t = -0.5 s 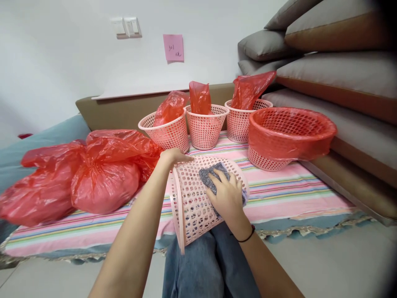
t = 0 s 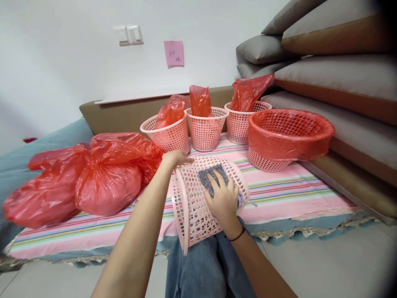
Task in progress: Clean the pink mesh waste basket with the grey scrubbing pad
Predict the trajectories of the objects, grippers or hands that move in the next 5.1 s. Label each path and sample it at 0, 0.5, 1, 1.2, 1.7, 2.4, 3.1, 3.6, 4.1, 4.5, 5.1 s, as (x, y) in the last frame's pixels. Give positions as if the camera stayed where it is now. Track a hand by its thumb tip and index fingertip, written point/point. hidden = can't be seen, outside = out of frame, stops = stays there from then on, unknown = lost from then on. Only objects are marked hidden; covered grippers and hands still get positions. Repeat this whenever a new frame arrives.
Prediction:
grey scrubbing pad: (215, 182) (216, 182) (223, 179) (222, 179) (220, 180) (217, 178) (225, 177) (210, 171) (206, 175) (207, 174) (209, 179)
right hand: (208, 187)/(209, 174) (210, 187)/(209, 174) (220, 179)/(219, 165) (219, 179)/(217, 168) (212, 185)/(213, 172) (208, 185)/(211, 172) (223, 177)/(222, 164) (206, 172)/(205, 167) (201, 181)/(203, 171) (201, 181)/(202, 170) (209, 181)/(206, 168)

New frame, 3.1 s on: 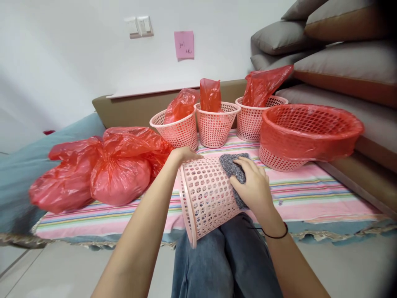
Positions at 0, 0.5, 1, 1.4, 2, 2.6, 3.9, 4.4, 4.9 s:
grey scrubbing pad: (236, 174) (219, 167) (215, 171) (216, 170) (219, 175) (241, 186) (258, 187) (239, 192) (271, 227)
right hand: (233, 174)/(233, 160) (216, 168)/(215, 163) (210, 177)/(211, 167) (210, 177)/(211, 166) (219, 177)/(215, 164) (236, 188)/(236, 174) (254, 186)/(257, 175) (235, 193)/(237, 180) (271, 217)/(273, 210)

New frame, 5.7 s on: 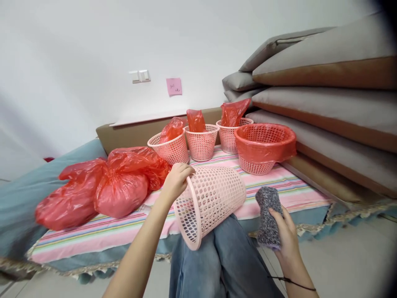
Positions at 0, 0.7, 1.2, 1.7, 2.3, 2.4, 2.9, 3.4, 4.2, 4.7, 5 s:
pink mesh waste basket: (209, 200) (224, 217) (198, 197) (212, 202) (201, 209) (201, 211) (204, 208) (200, 215) (203, 209) (201, 193) (200, 192)
grey scrubbing pad: (269, 216) (290, 219) (206, 236) (187, 192) (220, 177) (226, 177) (186, 200) (212, 187) (183, 206) (182, 188) (214, 178)
left hand: (192, 175)/(196, 176) (186, 205)/(197, 197) (155, 225)/(157, 213) (172, 167)/(176, 160) (189, 157)/(194, 167) (191, 160)/(193, 169) (187, 175)/(188, 176) (186, 173)/(186, 176) (182, 175)/(184, 176) (173, 162)/(176, 164) unknown
right hand: (267, 207)/(269, 203) (286, 207)/(285, 197) (212, 268)/(194, 236) (185, 190)/(179, 181) (212, 175)/(207, 171) (224, 173)/(220, 168) (186, 200)/(180, 184) (210, 188)/(205, 177) (187, 210)/(177, 194) (181, 191)/(175, 178) (212, 178)/(209, 169)

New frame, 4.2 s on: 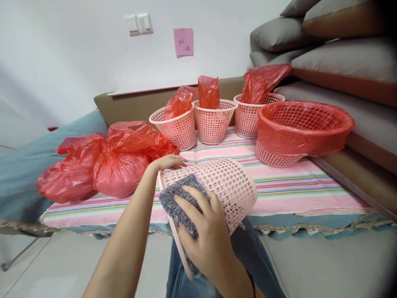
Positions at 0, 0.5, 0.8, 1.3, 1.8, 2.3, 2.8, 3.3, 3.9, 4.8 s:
pink mesh waste basket: (208, 203) (208, 189) (208, 188) (207, 186) (203, 192) (200, 189) (203, 180) (200, 181) stops
grey scrubbing pad: (185, 211) (185, 183) (226, 170) (187, 194) (212, 179) (237, 168) (194, 185) (214, 182) (234, 172) (191, 185)
left hand: (187, 162)/(188, 162) (175, 146)/(179, 148) unknown
right hand: (189, 216)/(177, 193) (183, 187)/(176, 169) (224, 170)/(221, 157) (192, 196)/(185, 176) (208, 181)/(205, 165) (237, 167)/(237, 156) (195, 189)/(193, 170) (209, 184)/(209, 169) (230, 172)/(231, 161) (192, 191)/(186, 174)

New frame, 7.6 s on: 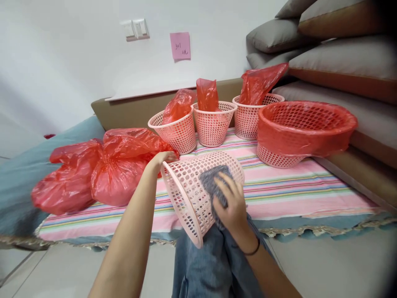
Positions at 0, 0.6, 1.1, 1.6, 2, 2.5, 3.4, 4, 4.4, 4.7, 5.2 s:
pink mesh waste basket: (201, 190) (200, 189) (199, 187) (196, 178) (197, 178) (199, 186) (221, 173) (220, 188) (220, 183) (218, 182) (216, 177)
grey scrubbing pad: (216, 190) (204, 197) (232, 177) (198, 187) (221, 198) (232, 186) (337, 252) (315, 246) (257, 207) (257, 196) (250, 195)
right hand: (217, 195)/(213, 180) (207, 206)/(201, 188) (230, 176)/(232, 165) (198, 197)/(197, 183) (219, 199)/(222, 187) (230, 183)/(233, 173) (336, 251)/(343, 229) (297, 246)/(311, 222) (248, 232)/(234, 214) (266, 205)/(253, 199) (249, 209)/(238, 202)

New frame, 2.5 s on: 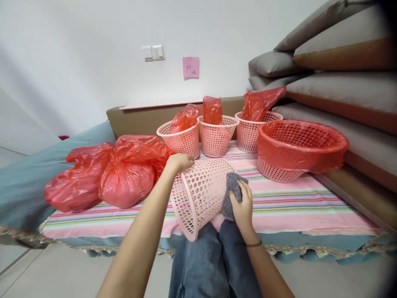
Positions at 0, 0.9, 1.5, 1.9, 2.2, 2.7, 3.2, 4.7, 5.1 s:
pink mesh waste basket: (202, 192) (224, 179) (222, 192) (222, 187) (221, 187) (219, 182) (220, 180) (221, 174) (218, 178)
grey scrubbing pad: (234, 194) (328, 259) (302, 245) (254, 210) (255, 201) (248, 199) (255, 182) (246, 190) (241, 186)
left hand: (193, 165)/(195, 165) (228, 216)/(242, 206) (243, 248)/(242, 233) (244, 248)/(239, 239) (240, 235)/(234, 231) (238, 221)/(231, 223) (212, 203)/(210, 212) (213, 188)/(213, 204) (201, 185)/(195, 200)
right hand: (232, 191)/(235, 181) (325, 256)/(335, 238) (289, 247)/(298, 223) (246, 232)/(234, 215) (263, 209)/(252, 204) (247, 211)/(238, 206) (261, 178)/(252, 181) (236, 192)/(230, 198) (244, 182)/(239, 186)

